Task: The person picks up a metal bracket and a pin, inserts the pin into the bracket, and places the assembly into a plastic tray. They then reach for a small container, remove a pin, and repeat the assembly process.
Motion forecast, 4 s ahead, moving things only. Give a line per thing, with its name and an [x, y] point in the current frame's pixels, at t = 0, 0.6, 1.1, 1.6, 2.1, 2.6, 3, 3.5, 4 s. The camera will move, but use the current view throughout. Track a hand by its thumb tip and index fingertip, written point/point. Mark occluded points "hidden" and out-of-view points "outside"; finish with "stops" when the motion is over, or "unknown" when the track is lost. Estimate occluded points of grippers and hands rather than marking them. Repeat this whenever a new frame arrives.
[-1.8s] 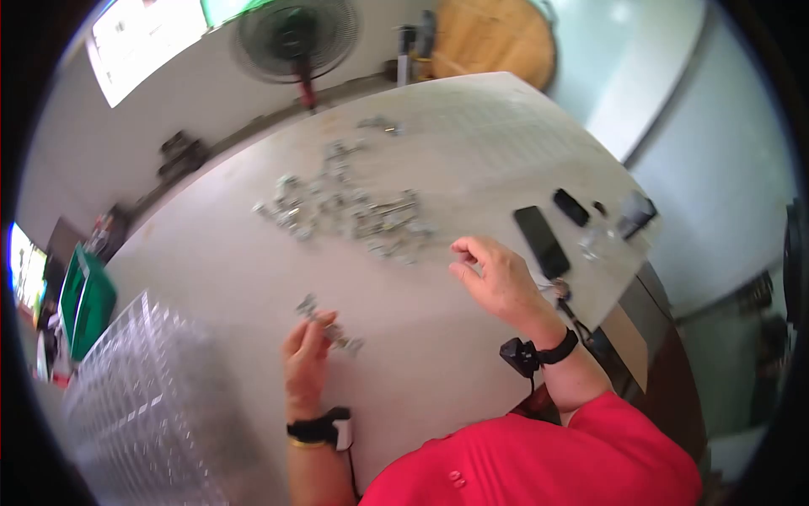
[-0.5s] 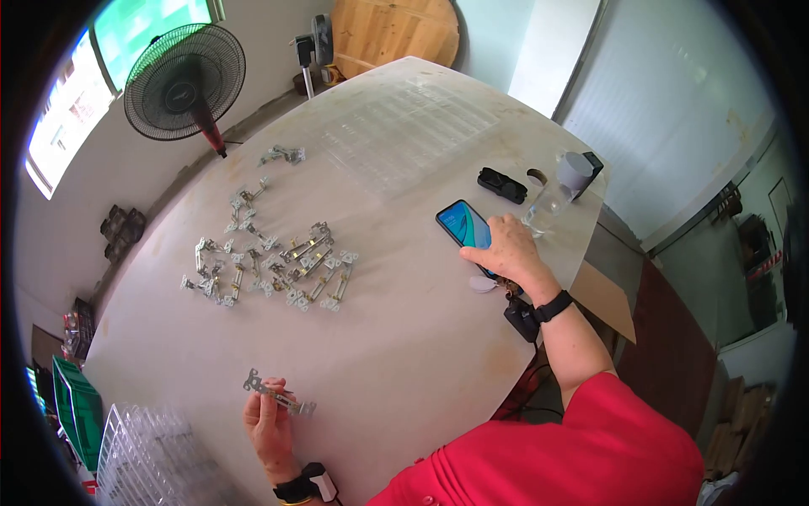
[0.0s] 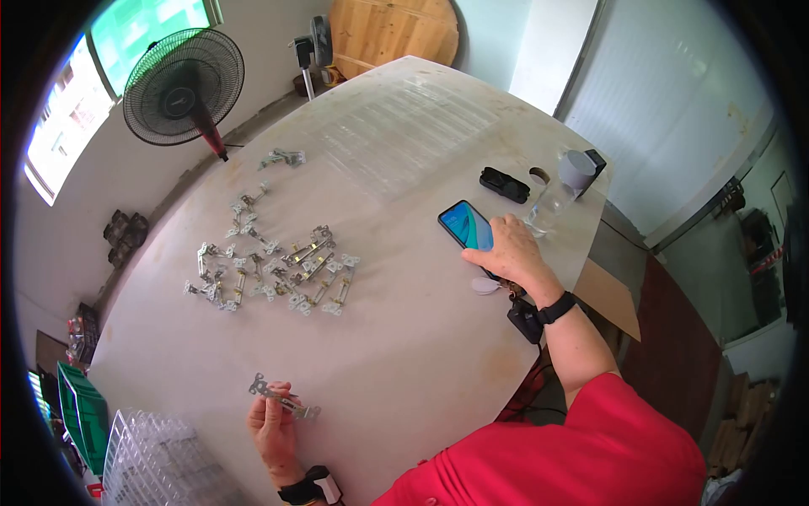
right hand: [469, 255]/[496, 231] [344, 316]/[342, 285] [292, 397]/[296, 401] [288, 394]/[298, 401] [298, 376]/[302, 383] [297, 382]/[304, 391] unknown

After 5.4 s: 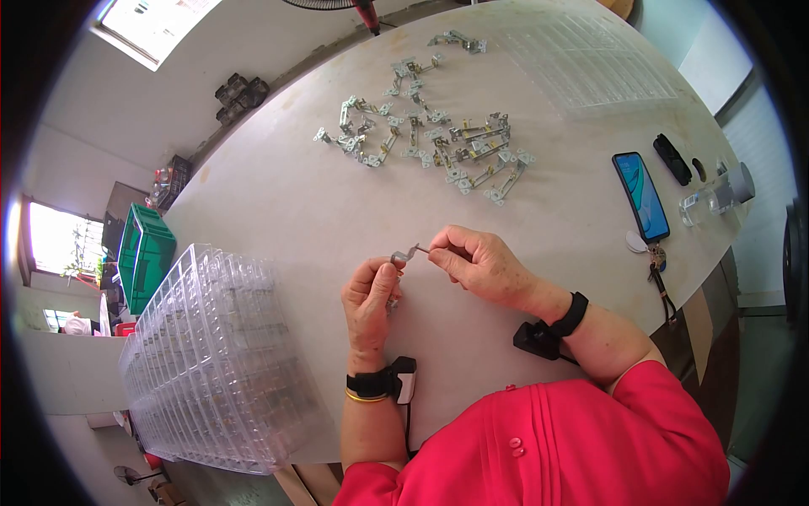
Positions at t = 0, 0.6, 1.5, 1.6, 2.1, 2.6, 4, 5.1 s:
metal hinge bracket: [398, 271] [429, 272] [418, 268] [419, 268] [421, 264] [392, 277] [179, 318] hidden
thin metal pin: [425, 250] [425, 253] [447, 220] [448, 219] [446, 219] [455, 207] [452, 212] hidden
left hand: [387, 266]/[400, 265] [413, 275]/[418, 273] [418, 272]/[409, 263] [412, 274]/[405, 260] [412, 275]/[408, 263] [388, 291]/[379, 282] [181, 324]/[179, 323] [436, 226]/[422, 222]
right hand: [435, 254]/[437, 261] [440, 251]/[435, 263] [448, 230]/[451, 239] [449, 228]/[455, 237] [453, 227]/[457, 238] [456, 214]/[457, 226] [452, 218]/[457, 231] [442, 293]/[448, 299]

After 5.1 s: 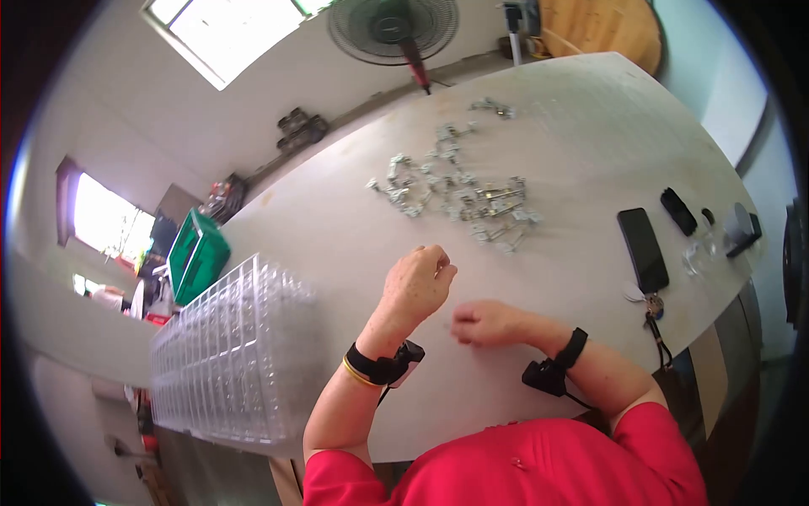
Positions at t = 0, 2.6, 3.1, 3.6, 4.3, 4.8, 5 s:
metal hinge bracket: [499, 229] hidden hidden hidden [440, 292] [437, 299] [437, 300]

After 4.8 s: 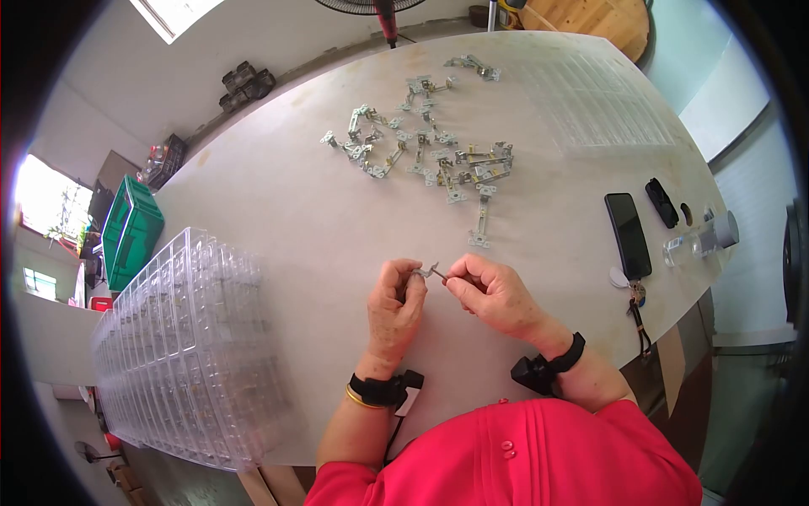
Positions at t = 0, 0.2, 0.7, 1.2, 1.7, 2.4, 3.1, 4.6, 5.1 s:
metal hinge bracket: [415, 278] [414, 279] [416, 280] [417, 281] [417, 281] [420, 281] [428, 282] [428, 285] [435, 289]
left hand: [418, 277]/[416, 266] [418, 277]/[416, 268] [418, 279]/[417, 269] [418, 279]/[418, 270] [418, 282]/[419, 269] [417, 283]/[420, 271] [428, 284]/[427, 272] [425, 277]/[424, 272] [435, 288]/[435, 286]

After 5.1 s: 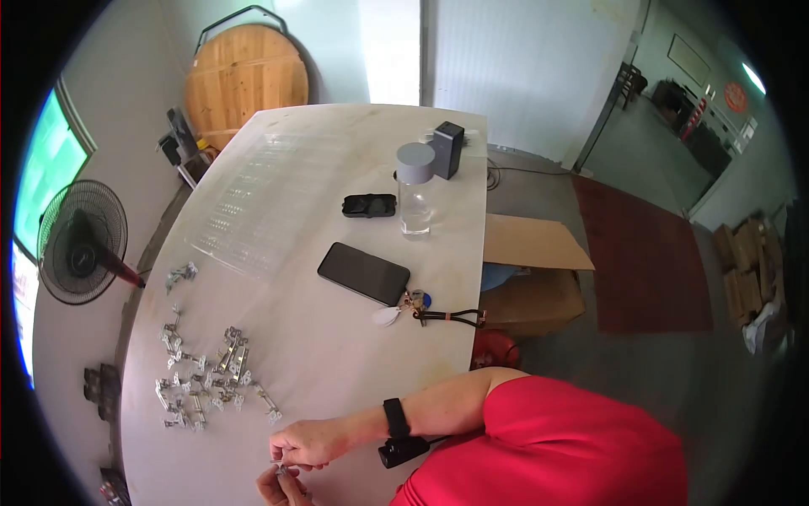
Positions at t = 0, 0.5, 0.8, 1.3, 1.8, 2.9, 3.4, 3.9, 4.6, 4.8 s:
thin metal pin: [277, 460] [281, 459] [261, 433] [282, 469] [269, 449] [272, 455] [272, 456] [268, 451] [273, 451] [275, 451]
metal hinge bracket: [283, 472] [299, 469] [296, 478] [264, 484] [262, 472] [280, 473] [279, 465] [302, 458] [276, 473] [276, 468]
left hand: [282, 472]/[282, 469] [296, 469]/[293, 465] [295, 472]/[292, 465] [250, 487]/[245, 479] [261, 487]/[256, 468] [266, 473]/[269, 461] [276, 471]/[274, 459] [297, 466]/[294, 457] [266, 476]/[267, 467] [273, 473]/[273, 466]
right hand: [284, 457]/[282, 456] [286, 460]/[296, 463] [268, 439]/[277, 442] [286, 471]/[293, 474] [274, 447]/[277, 446] [280, 454]/[283, 448] [280, 455]/[277, 449] [272, 449]/[274, 446] [280, 449]/[279, 446] [283, 449]/[283, 449]

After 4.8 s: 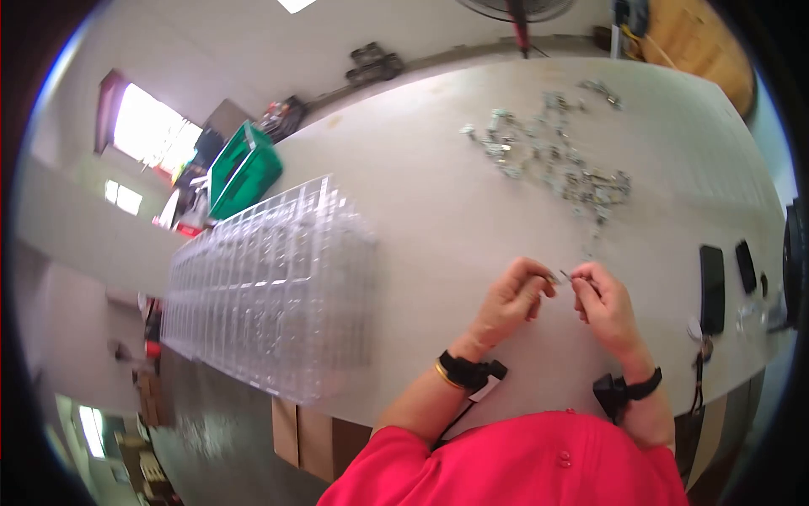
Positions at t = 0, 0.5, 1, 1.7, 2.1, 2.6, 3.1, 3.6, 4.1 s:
thin metal pin: [566, 275] [569, 279] [591, 260] [573, 270] [572, 271] [572, 272] [572, 273] [602, 249] [640, 232]
metal hinge bracket: [546, 281] [564, 298] [576, 304] [290, 338] [289, 309] [300, 311] hidden hidden hidden
left hand: [539, 280]/[546, 276] [550, 294]/[556, 290] [562, 310]/[568, 307] [297, 348]/[283, 332] [289, 321]/[280, 312] [296, 316]/[285, 310] [325, 336]/[313, 325] [559, 289]/[555, 277] [588, 256]/[578, 247]
right hand: [576, 283]/[572, 283] [582, 281]/[573, 287] [591, 264]/[590, 274] [575, 274]/[576, 284] [576, 277]/[577, 286] [573, 279]/[576, 287] [577, 280]/[575, 286] [603, 259]/[600, 263] [639, 242]/[633, 244]

